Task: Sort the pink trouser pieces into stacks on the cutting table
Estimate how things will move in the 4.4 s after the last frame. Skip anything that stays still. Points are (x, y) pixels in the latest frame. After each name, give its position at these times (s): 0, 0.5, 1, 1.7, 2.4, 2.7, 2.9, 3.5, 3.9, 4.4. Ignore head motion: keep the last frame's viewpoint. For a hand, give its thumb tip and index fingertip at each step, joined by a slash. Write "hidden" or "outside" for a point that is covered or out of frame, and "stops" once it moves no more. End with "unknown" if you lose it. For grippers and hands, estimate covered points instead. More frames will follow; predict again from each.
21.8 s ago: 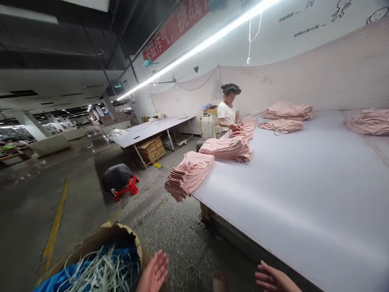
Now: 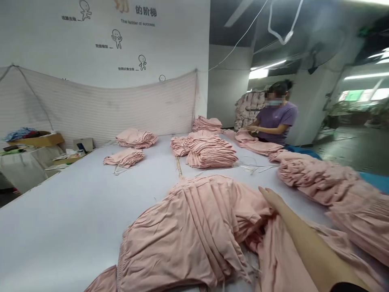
large bundle of pink trousers: (204, 231) (207, 224) (188, 229) (173, 235) stops
single pair of pink trousers: (103, 282) (103, 282) outside outside outside hidden hidden hidden hidden hidden
right hand: (258, 186)/(261, 188) (236, 193)/(239, 189) (228, 222)/(236, 212) unknown

